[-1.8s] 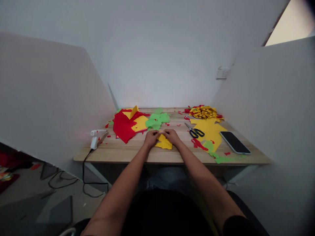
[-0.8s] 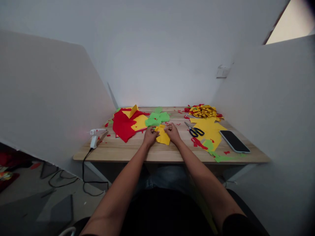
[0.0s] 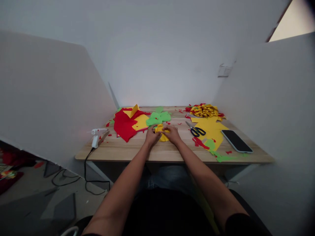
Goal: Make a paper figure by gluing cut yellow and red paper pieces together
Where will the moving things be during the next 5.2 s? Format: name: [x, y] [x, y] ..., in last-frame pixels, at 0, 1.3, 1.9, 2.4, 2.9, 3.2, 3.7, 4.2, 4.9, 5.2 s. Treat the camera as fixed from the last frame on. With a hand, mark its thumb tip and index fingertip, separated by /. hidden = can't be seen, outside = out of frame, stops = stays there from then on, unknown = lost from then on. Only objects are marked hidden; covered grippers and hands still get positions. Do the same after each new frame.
left hand: [161, 132]/[158, 125] [163, 130]/[158, 128] [162, 130]/[160, 127] [163, 132]/[160, 129] [160, 129]/[159, 129] [158, 128]/[156, 126] [159, 129]/[154, 125] [157, 129]/[157, 127] [149, 133]/[151, 130] [152, 134]/[154, 131]
right hand: [163, 131]/[162, 130] [163, 129]/[162, 129] [165, 128]/[164, 125] [166, 128]/[166, 123] [165, 130]/[165, 123] [169, 127]/[170, 121] [166, 126]/[167, 123] [164, 128]/[165, 126] [168, 129]/[167, 129] [168, 133]/[165, 129]

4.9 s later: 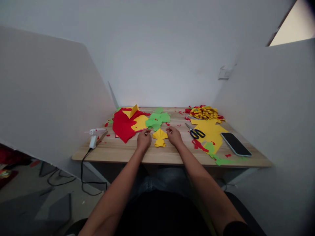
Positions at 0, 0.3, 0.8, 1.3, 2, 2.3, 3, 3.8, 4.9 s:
yellow paper figure: [160, 137] [160, 138] [161, 136] [160, 137] [160, 137] [160, 138] [161, 139] [159, 142] [167, 139]
left hand: [148, 134]/[150, 131] [151, 136]/[153, 133] [148, 134]/[150, 131] [155, 141]/[155, 137] [158, 143]/[157, 142] [156, 141]/[152, 143] [158, 143]/[154, 143] [160, 145]/[156, 145] [161, 147]/[162, 142]
right hand: [167, 131]/[166, 130] [167, 134]/[165, 131] [166, 130]/[168, 128] [163, 139]/[164, 136] [166, 141]/[166, 132] [163, 142]/[166, 130] [162, 142]/[164, 131] [161, 144]/[161, 132] [170, 149]/[167, 145]

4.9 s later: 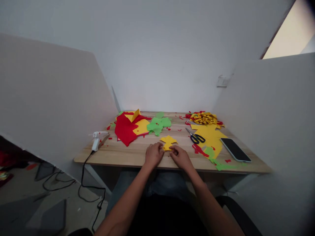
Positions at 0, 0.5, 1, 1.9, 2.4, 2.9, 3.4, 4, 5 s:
large red paper sheet: [125, 128] [125, 128] [125, 128] [125, 126] [136, 136] [141, 145] [141, 150] stops
black-handled scissors: [195, 137] [195, 137] [195, 137] [193, 135] [190, 138] [169, 174] [167, 184] [163, 188] [161, 190]
left hand: [163, 151]/[163, 145] [157, 145]/[159, 141] [146, 134]/[146, 129] [131, 138]/[130, 138] [148, 156]/[149, 156] [142, 170]/[142, 172] [156, 171]/[156, 171] [154, 172]/[155, 170] [152, 172]/[152, 176]
right hand: [171, 152]/[169, 148] [188, 146]/[184, 139] [180, 139]/[178, 139] [195, 139]/[198, 136] [187, 142]/[188, 137] [172, 176]/[167, 173] [165, 195]/[163, 183] [160, 195]/[160, 188] [158, 196]/[156, 188]

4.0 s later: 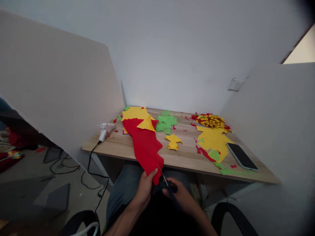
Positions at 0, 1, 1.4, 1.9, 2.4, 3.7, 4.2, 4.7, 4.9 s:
black-handled scissors: [167, 184] [166, 186] [163, 180] [188, 149] [187, 138] [195, 141] stops
left hand: [158, 168]/[158, 167] [156, 168]/[156, 172] [154, 167]/[155, 170] [148, 163]/[149, 166] [150, 163]/[150, 167] [153, 164]/[152, 168] stops
right hand: [163, 191]/[162, 184] [161, 192]/[159, 184] [160, 188]/[159, 179] [186, 152]/[188, 145] [188, 141]/[192, 139] [245, 153]/[246, 153] [244, 152]/[244, 150] [244, 152]/[244, 152] [243, 154]/[243, 153]

